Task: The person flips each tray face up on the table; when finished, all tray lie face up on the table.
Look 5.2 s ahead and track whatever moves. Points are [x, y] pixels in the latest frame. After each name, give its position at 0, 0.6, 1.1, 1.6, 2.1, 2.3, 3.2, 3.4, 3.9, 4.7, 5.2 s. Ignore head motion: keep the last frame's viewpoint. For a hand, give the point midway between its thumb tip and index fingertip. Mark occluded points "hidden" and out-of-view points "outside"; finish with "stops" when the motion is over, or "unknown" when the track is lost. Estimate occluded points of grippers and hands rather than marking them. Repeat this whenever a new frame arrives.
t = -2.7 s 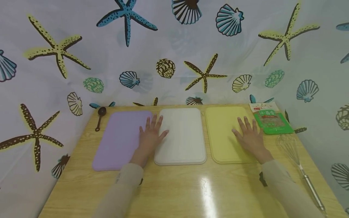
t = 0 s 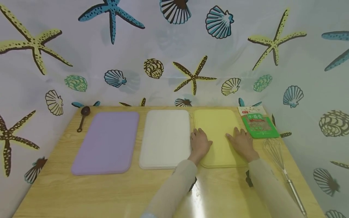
yellow tray: [220, 137] [219, 137] [220, 136] [222, 135] [224, 132] [224, 131] [222, 128] [222, 128] [221, 126] [218, 121] [213, 120]
left hand: [194, 132] [194, 133] [194, 133] [195, 133] [197, 133] [197, 132] [202, 136] [205, 140] [207, 146] [210, 133] [205, 126]
right hand: [217, 129] [217, 129] [222, 128] [228, 123] [228, 117] [227, 114] [222, 109] [221, 107] [218, 106] [209, 104] [202, 103]

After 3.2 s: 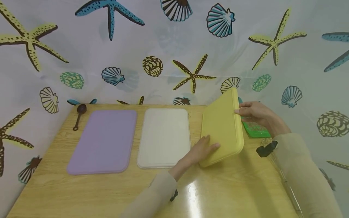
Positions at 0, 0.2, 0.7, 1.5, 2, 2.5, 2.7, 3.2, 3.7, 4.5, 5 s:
yellow tray: [221, 128] [221, 128] [221, 125] [218, 121] [213, 119] [209, 122] [209, 124] [211, 130] [211, 132] [211, 136] [215, 139]
left hand: [201, 136] [204, 140] [206, 145] [210, 133] [205, 126] [199, 125] [198, 127] [191, 131] [187, 133] [185, 134] [183, 139]
right hand: [221, 108] [221, 107] [217, 105] [209, 103] [201, 102] [195, 103] [193, 104] [199, 111] [215, 133] [214, 140] [220, 140]

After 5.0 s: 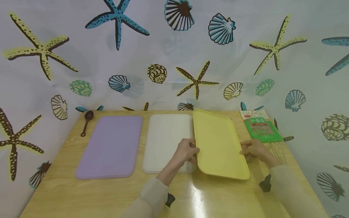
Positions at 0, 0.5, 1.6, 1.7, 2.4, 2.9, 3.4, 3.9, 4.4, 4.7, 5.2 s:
yellow tray: [219, 144] [223, 143] [227, 142] stops
left hand: [187, 143] [188, 143] [194, 147] [195, 147] [195, 146] [196, 147] [192, 143] [162, 132] [148, 135] [147, 138] [147, 140]
right hand: [224, 144] [230, 141] [233, 137] [233, 137] [235, 137] [236, 137] [235, 135] [211, 129] [180, 132] [176, 135] [177, 137]

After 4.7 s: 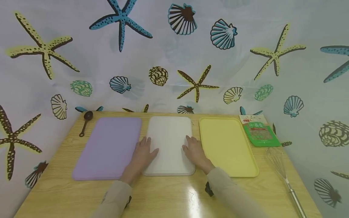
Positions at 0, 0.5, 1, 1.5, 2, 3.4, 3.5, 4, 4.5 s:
white tray: [169, 145] [169, 145] [169, 145] [169, 145] [168, 143] [171, 140] [172, 140] [170, 137] [171, 135]
left hand: [147, 140] [146, 141] [146, 142] [145, 141] [145, 140] [150, 160] [150, 160] [152, 161] [155, 158]
right hand: [176, 137] [176, 140] [177, 139] [181, 137] [179, 131] [176, 122] [176, 122] [171, 116] [166, 114]

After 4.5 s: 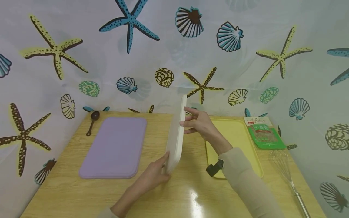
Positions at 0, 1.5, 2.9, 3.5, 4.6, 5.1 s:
white tray: [176, 135] [171, 136] [165, 143] [166, 148] [174, 145] [175, 144]
left hand: [161, 158] [160, 141] [139, 136] [139, 130] [143, 138] [143, 139]
right hand: [172, 115] [174, 120] [174, 148] [177, 150] [187, 141] [187, 139]

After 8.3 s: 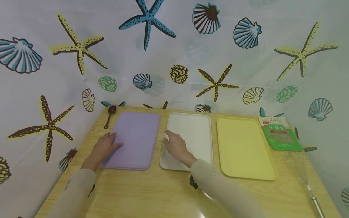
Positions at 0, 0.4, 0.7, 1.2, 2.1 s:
right hand: [158, 132] [148, 135] [146, 139] [144, 143] [145, 139]

